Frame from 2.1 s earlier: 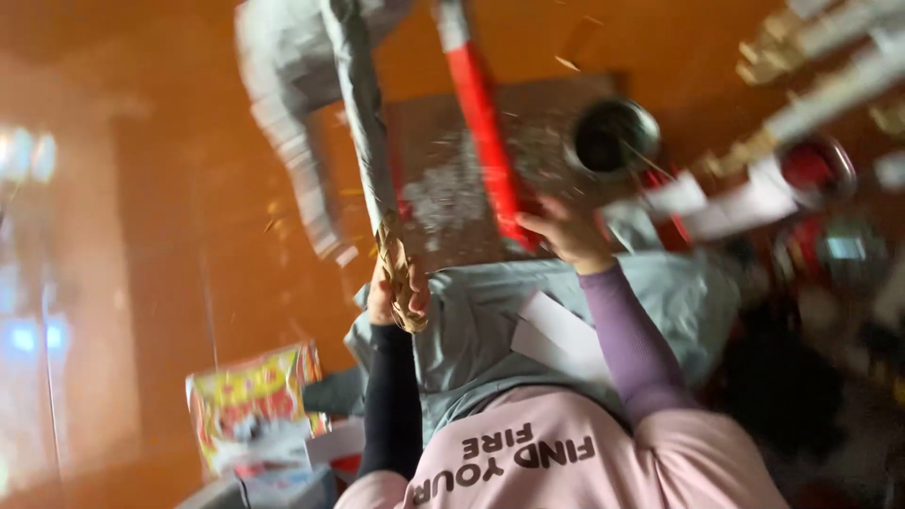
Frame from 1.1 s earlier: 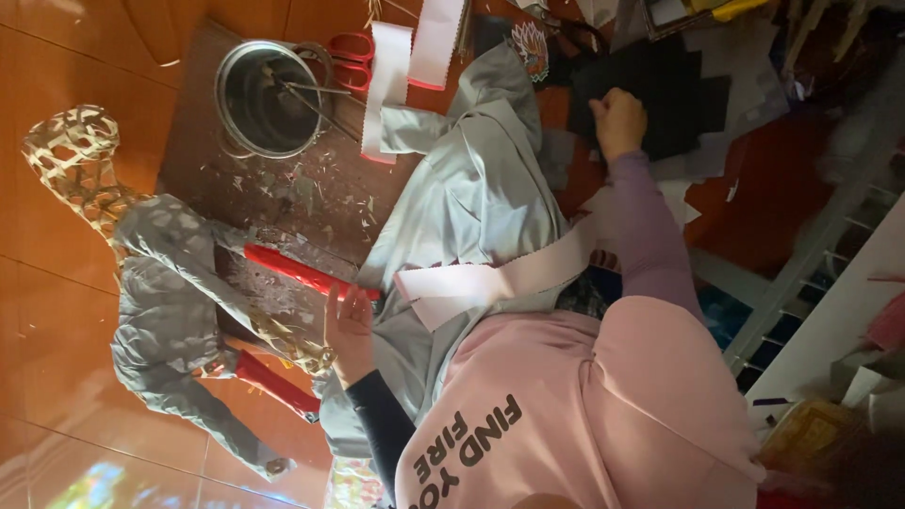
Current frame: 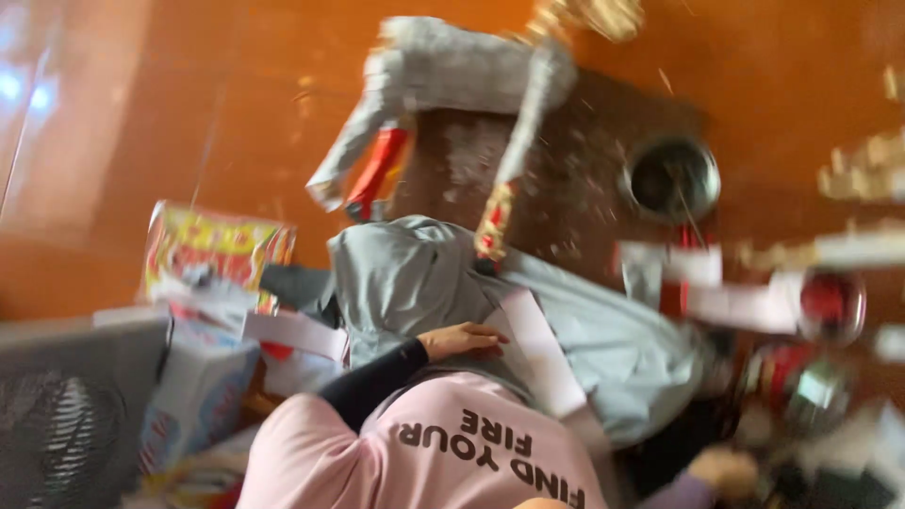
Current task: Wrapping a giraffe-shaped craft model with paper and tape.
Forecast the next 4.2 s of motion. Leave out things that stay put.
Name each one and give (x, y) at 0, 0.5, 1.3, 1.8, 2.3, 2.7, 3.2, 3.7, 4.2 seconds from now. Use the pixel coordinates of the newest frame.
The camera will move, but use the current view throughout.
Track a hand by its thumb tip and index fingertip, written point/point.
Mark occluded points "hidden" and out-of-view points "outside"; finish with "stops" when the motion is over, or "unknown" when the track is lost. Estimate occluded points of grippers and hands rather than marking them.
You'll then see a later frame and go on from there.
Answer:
black paper sheet: (664, 420) (594, 316) (500, 335) (497, 331) (476, 334) (482, 296) (522, 270) (507, 257) (504, 256)
left hand: (496, 337)/(508, 342) (509, 338)/(521, 315) (493, 314)/(505, 291) (494, 322)/(505, 297) (493, 315)/(493, 288) (483, 291)/(473, 264) (451, 278)/(443, 252) (455, 268)/(474, 273) (452, 250)/(474, 255)
right hand: (744, 444)/(735, 440) (598, 337)/(604, 343) unknown

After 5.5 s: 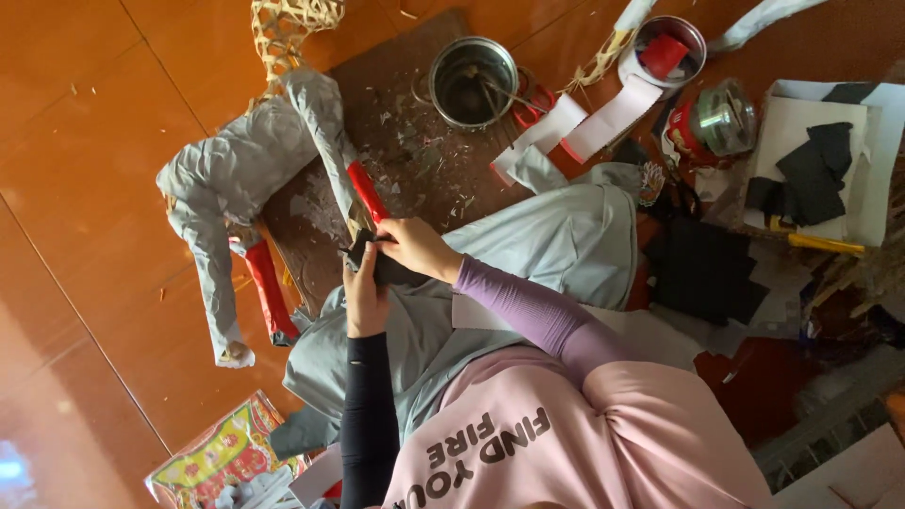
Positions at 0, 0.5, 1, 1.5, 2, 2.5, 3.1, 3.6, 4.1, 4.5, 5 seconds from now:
giraffe-shaped craft model: (262, 158) (266, 161) (273, 167) (281, 155) (266, 167) (262, 177) (261, 180) (278, 164) (268, 130) (264, 112) (272, 134)
black paper sheet: (385, 263) (402, 260) (403, 253) (396, 249) (383, 273) (384, 275) (375, 269) (386, 263) (381, 257) (387, 247) (387, 250)
red paper strip with white back: (488, 314) (488, 314) (488, 314) (488, 314) (488, 314) (488, 314) (504, 323) (512, 288) (495, 126) (563, 158) (549, 171)
left hand: (367, 246)/(369, 236) (380, 243)/(374, 229) (379, 242)/(382, 230) (352, 236)/(376, 222) (336, 244)/(361, 225) (360, 244)/(371, 237) (366, 250)/(368, 245) (377, 245)/(382, 244) (382, 244)/(384, 243) (385, 237)/(387, 238) (380, 232)/(387, 229)
right hand: (376, 243)/(382, 236) (417, 213)/(413, 216) (385, 256)/(378, 248) (372, 233)/(408, 185) (327, 231)/(318, 198) (320, 237)/(306, 177) (457, 307)/(444, 283) (471, 231)/(461, 233) (473, 81)/(487, 81) (462, 86)/(463, 87) (433, 123)/(429, 117)

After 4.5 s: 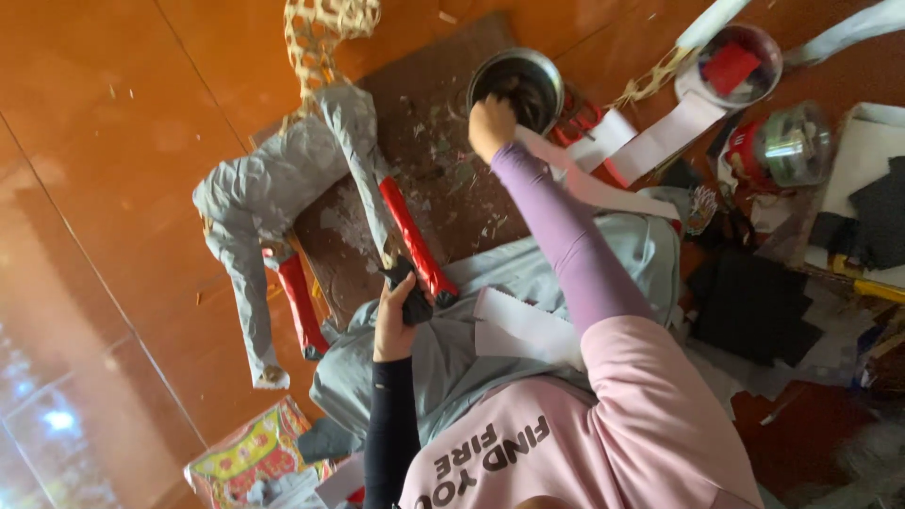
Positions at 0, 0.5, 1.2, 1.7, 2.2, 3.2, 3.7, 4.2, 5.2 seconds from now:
giraffe-shaped craft model: (290, 170) (299, 188) (302, 195) (294, 221) (269, 206) (308, 246) (304, 237) (294, 223) (288, 229)
black paper sheet: (409, 291) (410, 292) (400, 291) (388, 306) (388, 306) (388, 306) (400, 313) (405, 324) (415, 345)
red paper strip with white back: (587, 181) (582, 207) (520, 286) (480, 306) (419, 299) (395, 288) (398, 284) (438, 261) (349, 256)
left hand: (409, 274)/(412, 275) (405, 269)/(412, 265) (372, 274)/(388, 255) (341, 327)/(373, 308) (360, 299)/(364, 301) (388, 291)/(374, 284) (405, 284)/(389, 269) (417, 280)/(397, 270) (350, 316)/(349, 314)
right hand: (479, 117)/(481, 117) (452, 158)/(448, 153) (398, 289)/(385, 269) (395, 323)/(376, 317) (415, 303)/(428, 330) (419, 275)/(415, 269) (422, 276)/(421, 266) (394, 277)/(401, 274) (377, 260)/(369, 274)

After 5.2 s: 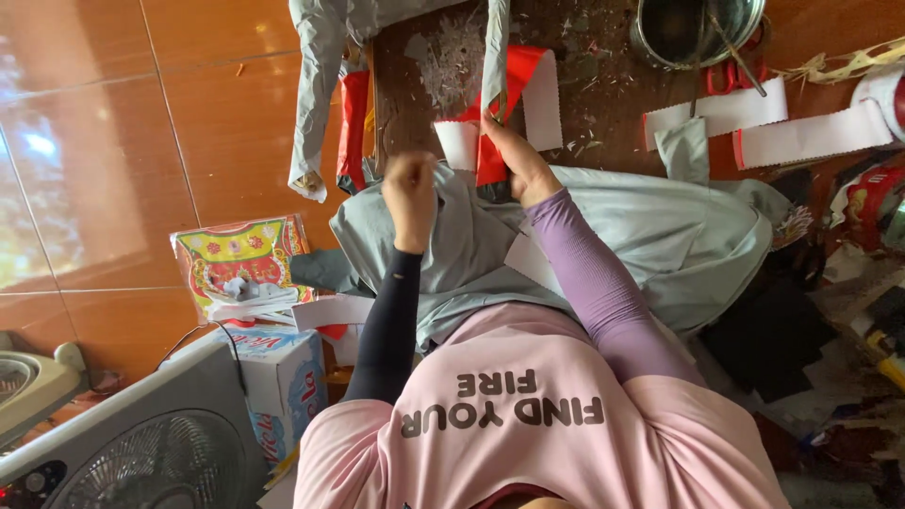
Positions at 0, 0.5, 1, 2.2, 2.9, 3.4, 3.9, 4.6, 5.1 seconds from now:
giraffe-shaped craft model: (417, 14) (410, 34) (411, 31) outside (440, 33) (418, 79) (446, 53) (428, 46) outside
red paper strip with white back: (516, 85) (420, 129) (558, 41) (475, 94) (484, 142) (490, 162) (453, 155) (515, 122) (497, 144)
left hand: (427, 160)/(426, 157) (409, 122)/(401, 119) (544, 91)/(562, 43) (516, 167)/(494, 112) (505, 218)/(471, 154) (489, 226)/(447, 171) (415, 148)/(354, 109) (483, 158)/(469, 130) (486, 154)/(463, 117)
right hand: (488, 111)/(467, 123) (478, 122)/(467, 129) (492, 141)/(504, 120) (484, 116)/(472, 121) (480, 165)/(470, 156) (456, 178)/(446, 175) (469, 171)/(467, 163) (501, 154)/(490, 150) (487, 192)/(496, 196)

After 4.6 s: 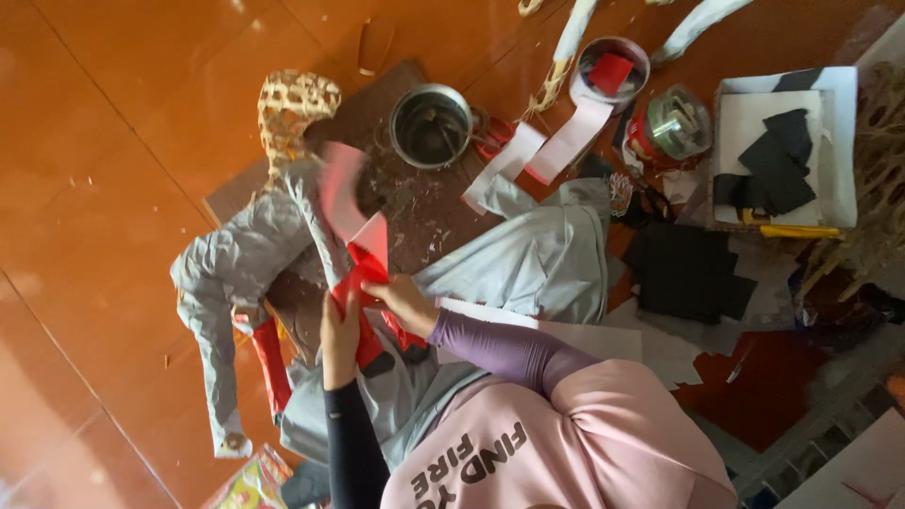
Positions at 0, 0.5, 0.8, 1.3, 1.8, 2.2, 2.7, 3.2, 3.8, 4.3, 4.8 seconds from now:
giraffe-shaped craft model: (257, 243) (248, 214) (260, 229) (256, 237) (255, 236) (255, 234) (257, 228) (251, 227) (248, 232) (230, 239) (244, 220)
red paper strip with white back: (361, 254) (361, 275) (358, 282) (318, 279) (325, 279) (295, 271) (359, 227) (353, 250) (336, 283) (328, 270) (338, 237)
left hand: (350, 291)/(329, 278) (357, 287)/(325, 272) (363, 292)/(332, 277) (362, 294)/(312, 270) (320, 303)/(338, 310) (285, 265)/(248, 262) (335, 234)/(312, 210) (350, 265)/(321, 251) (362, 281)/(297, 253) (291, 217)/(240, 199) (338, 247)/(301, 233)
right hand: (365, 281)/(357, 282) (371, 313)/(383, 312) (337, 272)/(348, 285) (338, 254)/(333, 264) (335, 250)/(322, 258) (327, 248)/(316, 254) (359, 242)/(354, 245) (365, 252)/(360, 264) (324, 248)/(315, 248) (317, 262)/(321, 221) (346, 239)/(341, 243)

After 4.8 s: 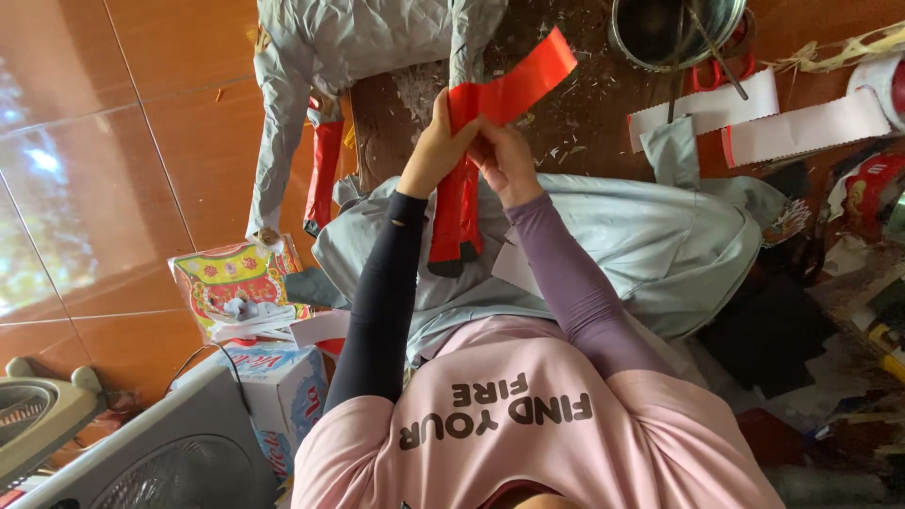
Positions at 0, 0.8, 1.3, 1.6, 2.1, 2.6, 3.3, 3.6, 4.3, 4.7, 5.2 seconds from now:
giraffe-shaped craft model: (389, 35) (392, 21) (385, 50) (385, 50) (385, 50) (385, 50) (380, 34) (380, 31) (368, 22) outside (420, 3)
red paper strip with white back: (481, 110) (462, 149) (470, 155) (465, 162) (459, 155) (462, 155) (462, 150) (463, 143) (449, 175) (469, 152) (489, 133)
glue brush: (674, 71) (674, 71) (696, 42) (619, 70) (594, 66) (473, 113) (637, 73) (637, 73) (637, 73) hidden hidden
left hand: (475, 122)/(444, 83) (464, 87)/(396, 34) (463, 73)/(466, 67) (453, 72)/(454, 45) (444, 70)/(459, 56) (447, 94)/(447, 51) (447, 55)/(472, 47) (446, 59)/(464, 49) (462, 86)/(444, 75) (420, 190)/(376, 149) (294, 239)/(302, 215)
right hand: (488, 116)/(480, 118) (466, 68)/(446, 69) (680, 91)/(689, 63) (599, 130)/(613, 97) (609, 122)/(593, 122) (525, 147)/(514, 130) (483, 121)/(472, 125) (487, 90)/(485, 86) (459, 65)/(462, 56) (483, 30)/(465, 37) (514, 147)/(465, 165)

